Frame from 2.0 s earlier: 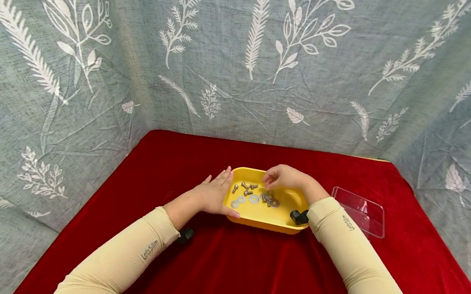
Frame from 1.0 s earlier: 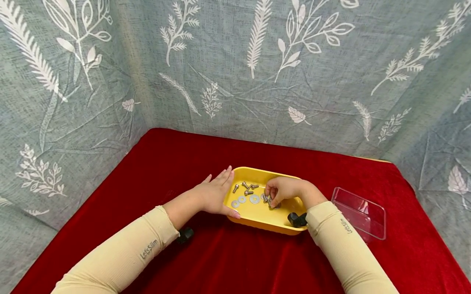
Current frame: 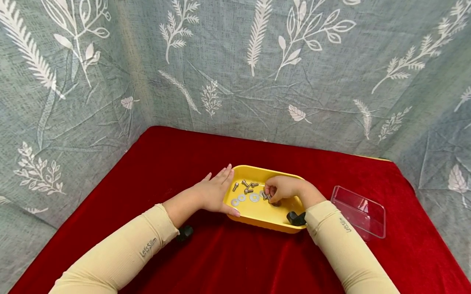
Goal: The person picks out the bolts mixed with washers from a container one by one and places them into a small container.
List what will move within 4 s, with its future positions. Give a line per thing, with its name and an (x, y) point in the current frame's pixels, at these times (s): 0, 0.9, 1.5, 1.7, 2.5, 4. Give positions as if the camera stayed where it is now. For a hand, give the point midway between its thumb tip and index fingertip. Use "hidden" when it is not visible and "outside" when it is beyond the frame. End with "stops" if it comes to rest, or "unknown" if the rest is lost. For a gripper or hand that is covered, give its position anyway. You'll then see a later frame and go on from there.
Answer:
silver bolt: (269, 197) (267, 186) (270, 173) (274, 169) (303, 160) (358, 185)
right hand: (259, 197) (257, 187) (261, 174) (264, 170) (291, 161) (344, 185)

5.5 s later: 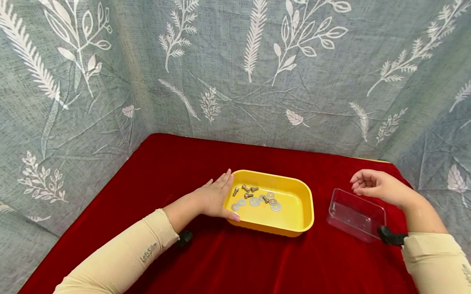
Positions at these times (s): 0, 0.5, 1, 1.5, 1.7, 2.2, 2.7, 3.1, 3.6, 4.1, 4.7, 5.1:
silver bolt: (266, 199) (266, 199) (266, 199) (266, 199) (266, 199) (266, 199) (265, 199) (264, 199) (265, 198) (266, 197) (267, 188) (276, 180)
right hand: (340, 187) (320, 175) (292, 169) (263, 179) (259, 182) (252, 196) (255, 199) (254, 200) (256, 199) (256, 199) (258, 189) (266, 181)

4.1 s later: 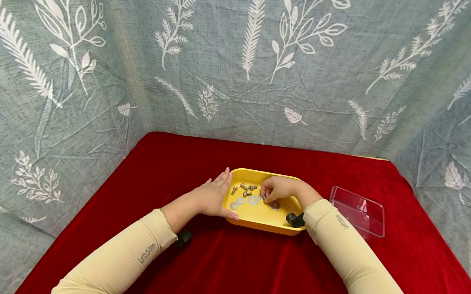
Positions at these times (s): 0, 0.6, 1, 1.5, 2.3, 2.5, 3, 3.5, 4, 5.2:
silver bolt: (264, 196) (265, 187) (274, 179) (294, 173) (336, 170) (343, 174) (359, 184) (364, 192) (346, 224) (346, 224)
right hand: (254, 198) (256, 187) (264, 180) (283, 173) (321, 171) (329, 175) (345, 184) (351, 193) (350, 196) (308, 171)

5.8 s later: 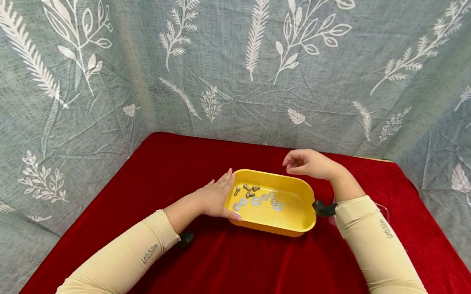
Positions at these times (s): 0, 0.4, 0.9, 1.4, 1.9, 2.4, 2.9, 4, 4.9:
silver bolt: (255, 189) (255, 189) (255, 189) (255, 189) (255, 189) (254, 192) (254, 192) (253, 189) (277, 178)
right hand: (275, 169) (258, 178) (250, 188) (251, 195) (248, 192) (245, 193) (245, 194) (245, 190) (266, 180)

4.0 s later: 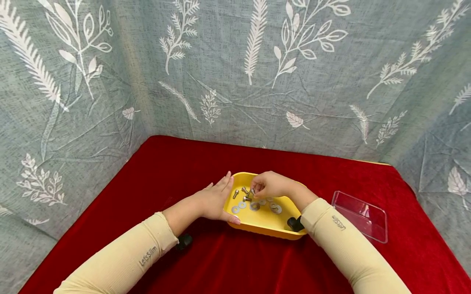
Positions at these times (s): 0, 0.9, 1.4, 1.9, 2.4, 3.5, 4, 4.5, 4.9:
silver bolt: (252, 191) (275, 180) (301, 183) (327, 186) (348, 193) (351, 230) (351, 230) (351, 230) hidden
right hand: (244, 193) (265, 182) (289, 183) (314, 187) (335, 193) (343, 198) (326, 184) (295, 173) (266, 176)

